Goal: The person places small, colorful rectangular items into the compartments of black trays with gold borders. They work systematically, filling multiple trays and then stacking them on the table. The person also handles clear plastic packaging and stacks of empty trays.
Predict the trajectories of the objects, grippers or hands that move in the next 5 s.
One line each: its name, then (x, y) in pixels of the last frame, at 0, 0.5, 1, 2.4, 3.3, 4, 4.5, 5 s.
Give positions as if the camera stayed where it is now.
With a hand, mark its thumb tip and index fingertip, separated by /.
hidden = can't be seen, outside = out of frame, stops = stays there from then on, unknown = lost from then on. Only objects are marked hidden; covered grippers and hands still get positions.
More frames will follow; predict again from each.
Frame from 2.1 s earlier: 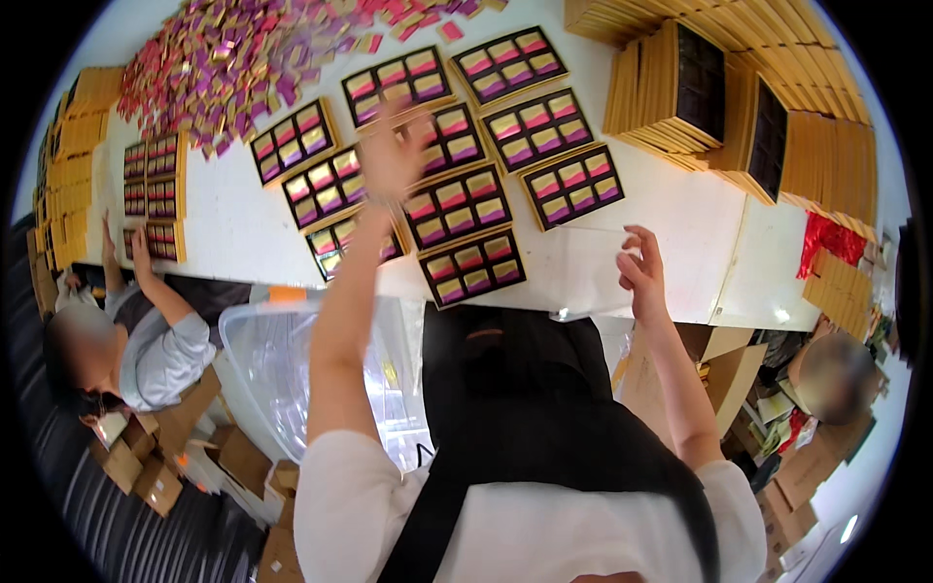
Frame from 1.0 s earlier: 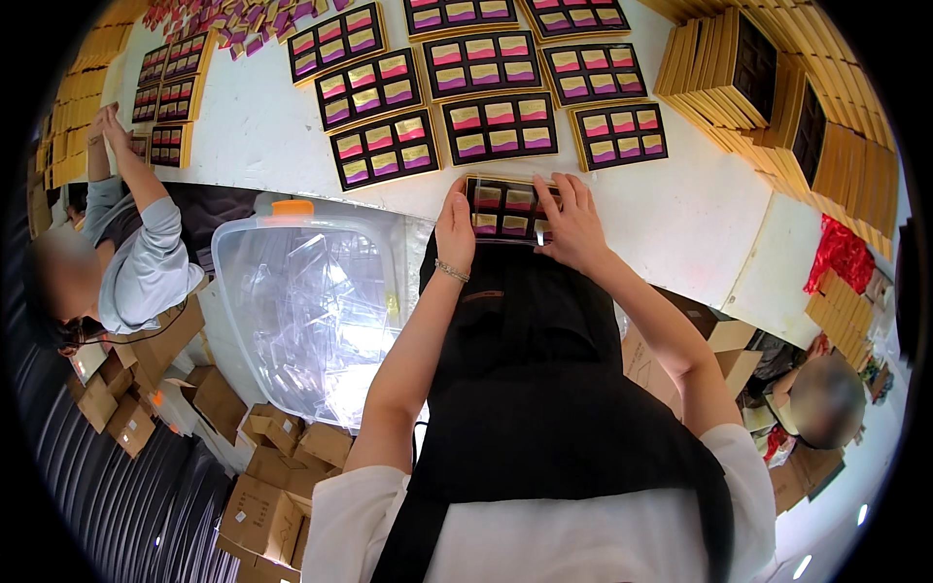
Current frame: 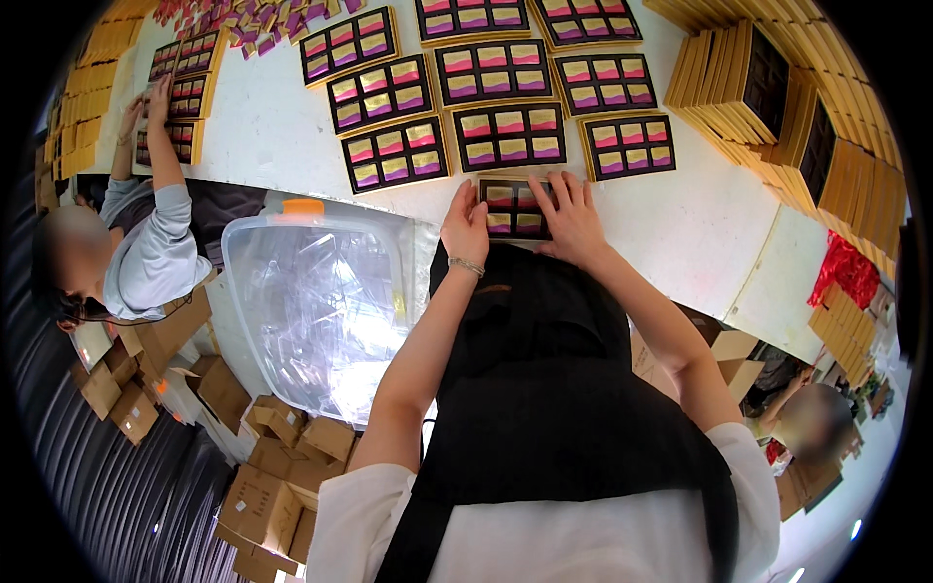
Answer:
filled black tray with gold border: (519, 208) (625, 236) (738, 255) stops
filled black tray with gold border: (630, 146) (630, 146) (630, 146) (588, 210) (588, 213) (595, 212) (684, 227) (690, 223)
clear plastic lid: (519, 208) (625, 237) (738, 255) stops
clear plastic lid: hidden hidden outside (596, 213) (588, 216) (595, 211) (684, 227) (690, 223)
clear plastic lid: hidden hidden hidden hidden hidden hidden outside (502, 31)
left hand: (481, 202)/(472, 185) (487, 131)/(478, 124) outside (539, 236)/(546, 199) (543, 211)/(535, 198) (549, 214)/(542, 201) outside (485, 12)/(486, 7)
right hand: (541, 246)/(533, 179) (631, 270)/(652, 215) (621, 213)/(658, 161) (603, 255)/(612, 186) (595, 254)/(600, 186) (586, 251)/(595, 186) (669, 269)/(696, 210) (575, 178)/(597, 79)

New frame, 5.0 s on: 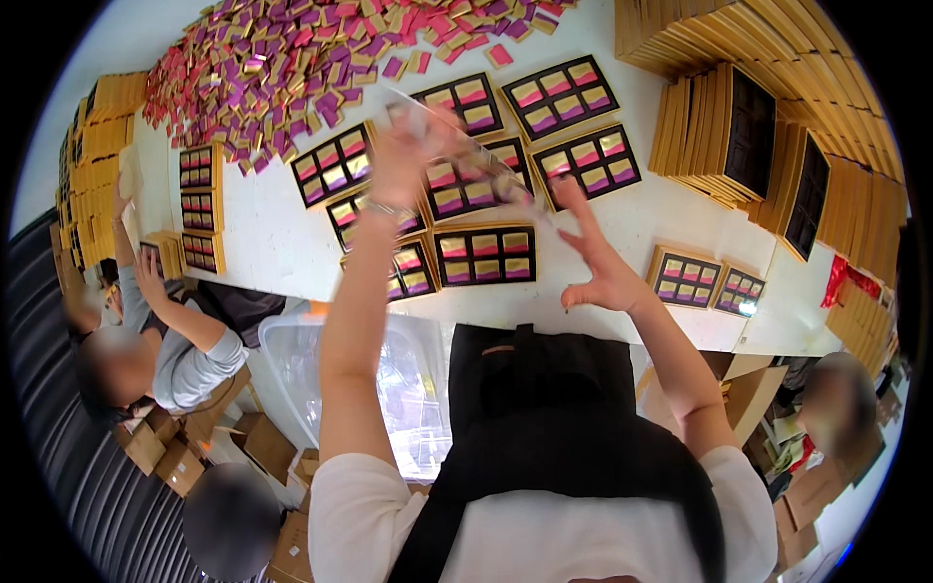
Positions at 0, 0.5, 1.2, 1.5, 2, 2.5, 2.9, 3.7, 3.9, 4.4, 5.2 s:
filled black tray with gold border: (485, 255) (485, 255) (511, 255) (528, 255) (586, 266) (615, 274) stops
clear plastic lid: (469, 153) (513, 258) (511, 254) (529, 254) (588, 265) (615, 274) stops
left hand: (450, 130)/(451, 120) (432, 250)/(429, 238) (469, 248)/(457, 235) (481, 246)/(472, 238) (563, 261)/(552, 250) (424, 400)/(372, 381) (411, 387)/(370, 382) (452, 450)/(452, 418) (457, 448)/(463, 426) (393, 447)/(404, 445) (498, 308)/(492, 329)
right hand: (552, 308)/(569, 186) (528, 296)/(543, 226) (520, 287)/(510, 222) (522, 295)/(520, 229) (596, 295)/(608, 239) (388, 355)/(400, 342) (373, 354)/(393, 348) (389, 368)/(401, 357) (390, 369)/(401, 357) (399, 365)/(403, 343) (556, 322)/(556, 317)

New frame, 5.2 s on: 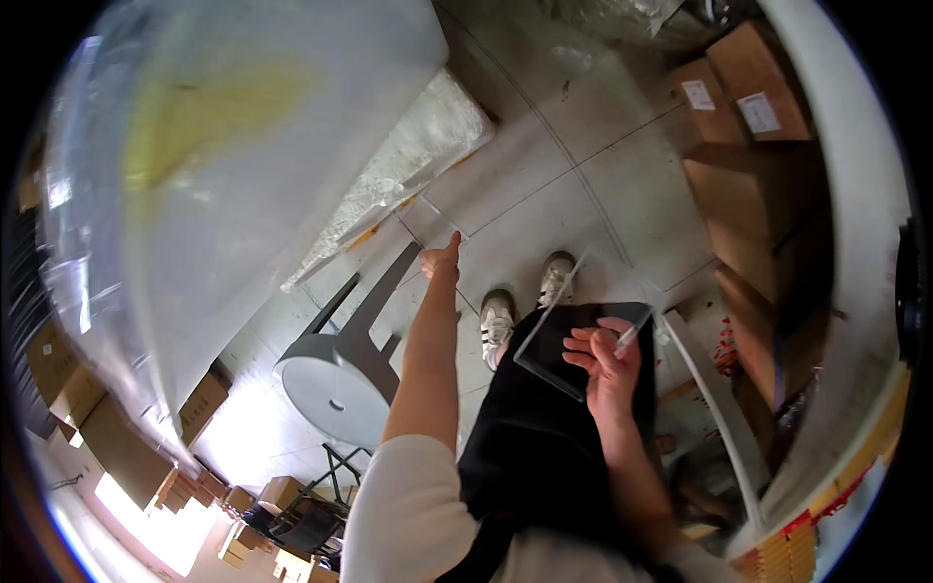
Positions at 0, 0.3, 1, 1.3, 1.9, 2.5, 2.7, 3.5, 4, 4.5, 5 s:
clear plastic lid: (583, 328) (585, 325) (697, 463) (203, 259) (217, 228) (128, 354) hidden hidden hidden hidden hidden
left hand: (460, 233)/(421, 256) (460, 223)/(418, 239) (191, 448)/(164, 461) (173, 372)/(152, 402) (134, 426)/(133, 415) (115, 415)/(105, 369) unknown
right hand: (601, 332)/(601, 321) (595, 331)/(591, 326) (695, 545)/(696, 406) (86, 240)/(143, 147) (134, 192)/(191, 121) (51, 300)/(82, 209) unknown

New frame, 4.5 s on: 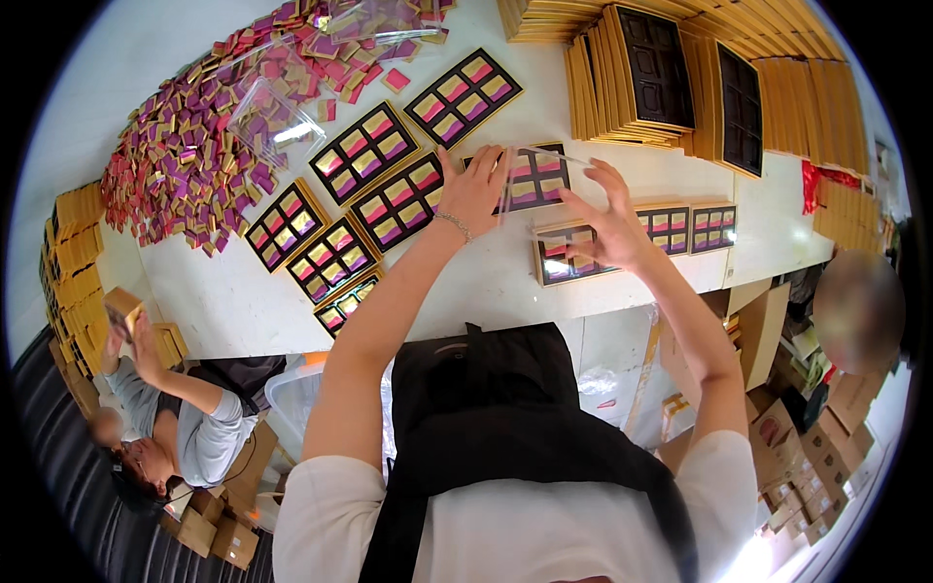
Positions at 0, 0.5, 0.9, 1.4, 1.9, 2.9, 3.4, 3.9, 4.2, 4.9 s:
filled black tray with gold border: (660, 230) (660, 230) (660, 230) (660, 230) (660, 230) (660, 230) (635, 226) hidden hidden hidden
filled black tray with gold border: (574, 254) (574, 254) (574, 254) (574, 254) (574, 254) (615, 242) (635, 234) hidden hidden hidden
filled black tray with gold border: (519, 179) (513, 181) (512, 179) (517, 179) (574, 264) (630, 263) (658, 240) (750, 241) stops
filled black tray with gold border: (464, 98) (464, 98) (464, 98) (464, 98) (464, 98) (464, 98) (464, 98) (464, 98) (464, 98) (531, 171)
clear plastic lid: (544, 187) (522, 182) (519, 178) (525, 177) (583, 263) (637, 263) (663, 240) (751, 240) stops
left hand: (498, 216)/(506, 148) (468, 189)/(455, 165) (467, 173)/(452, 156) (466, 182)/(445, 160) (548, 274)/(526, 250) (590, 260)/(564, 232) (626, 234)/(610, 208) (722, 237)/(703, 211) (676, 236)/(669, 209) (521, 189)/(528, 143)
right hand: (568, 255)/(559, 195) (554, 225)/(518, 182) (547, 217)/(513, 173) (536, 219)/(511, 174) (592, 292)/(583, 244) (636, 279)/(652, 264) (656, 265)/(663, 248) (759, 244)/(754, 235) (764, 248)/(766, 242) (382, 45)/(378, 9)

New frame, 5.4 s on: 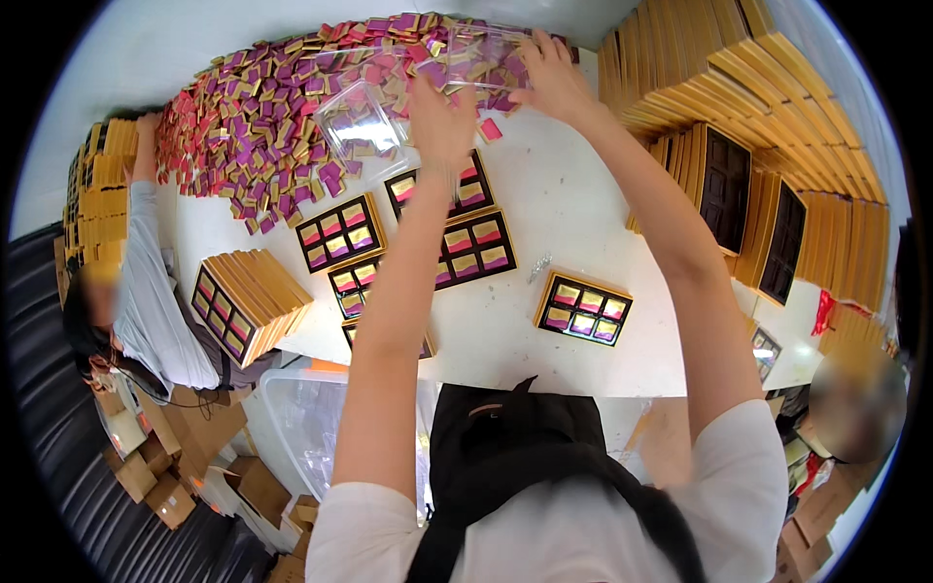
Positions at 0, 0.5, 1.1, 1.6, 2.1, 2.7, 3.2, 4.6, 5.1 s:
filled black tray with gold border: (583, 309) (583, 309) (580, 311) (580, 307) (641, 312) (633, 325) stops
filled black tray with gold border: (466, 249) (466, 249) (466, 249) (466, 249) (454, 253) (502, 276) (502, 278) (519, 276) (578, 300)
clear plastic lid: (488, 58) (571, 292) (583, 311) (582, 307) (641, 312) (633, 325) stops
clear plastic lid: hidden hidden hidden hidden hidden (534, 150) (501, 313) (519, 276) (578, 300)
left hand: (471, 87)/(436, 82) (529, 284)/(528, 263) (543, 300)/(532, 287) (544, 297)/(537, 279) (474, 276)/(440, 246) (486, 306)/(483, 250) (449, 291)/(455, 278) (479, 268)/(469, 258) (393, 215)/(381, 200)
right hand: (514, 89)/(521, 43) (575, 309)/(580, 237) (570, 343)/(575, 284) (570, 343)/(574, 282) (589, 307)/(610, 252) (519, 186)/(562, 120) (539, 361)/(536, 276) (538, 312)/(522, 254) (484, 99)/(445, 53)

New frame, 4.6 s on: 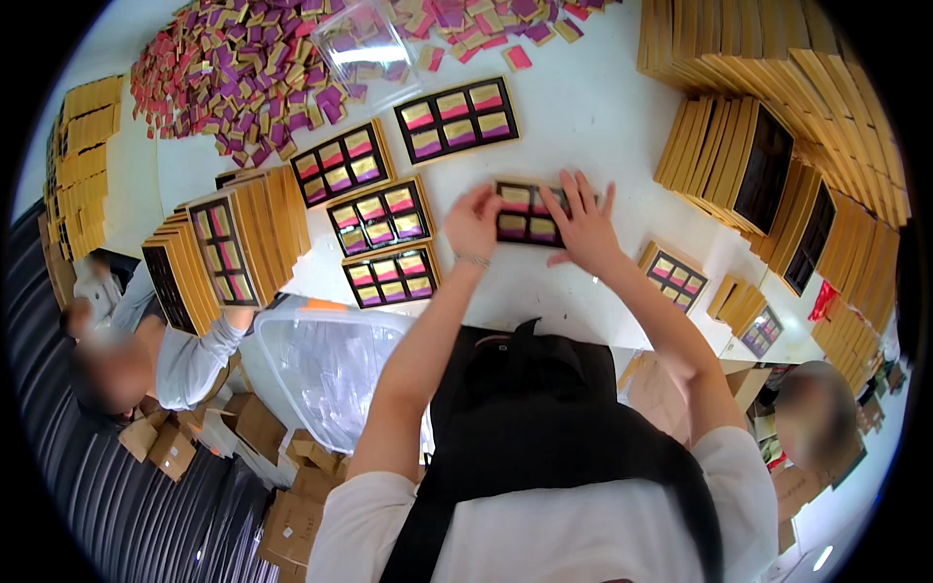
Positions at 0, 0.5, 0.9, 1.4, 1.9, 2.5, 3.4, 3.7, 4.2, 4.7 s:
filled black tray with gold border: (542, 214) (605, 249) stops
filled black tray with gold border: (456, 120) (456, 120) (502, 134) (513, 136) (516, 137) (609, 188) stops
filled black tray with gold border: (379, 217) (379, 217) (379, 217) (379, 217) (379, 217) (379, 217) (379, 217) (379, 217) (379, 217) (495, 196)
clear plastic lid: (542, 214) (605, 249) stops
clear plastic lid: hidden (473, 1) (511, 148) (518, 172) (515, 136) (609, 188) stops
clear plastic lid: hidden hidden hidden hidden hidden hidden (510, 180) (551, 384) (504, 222) (496, 196)
bunch of clear plastic lids: (364, 52) (364, 52) (364, 52) (364, 52) (364, 52) (364, 52) (461, 169) (388, 41) hidden hidden
left hand: (499, 201)/(487, 189) (406, 138)/(394, 122) (442, 135)/(433, 112) (480, 171)/(479, 155) (462, 131)/(455, 119) (475, 165)/(460, 151) (433, 181)/(439, 154) (393, 63)/(385, 58) (418, 189)/(418, 178) (442, 186)/(436, 175)
right hand: (558, 254)/(548, 192) (520, 21)/outside (541, 196)/(528, 102) (569, 241)/(550, 151) (544, 184)/(512, 112) (478, 120)/(513, 68) (545, 178)/(526, 163) (594, 413)/(573, 383) (538, 275)/(524, 196) (519, 239)/(489, 174)

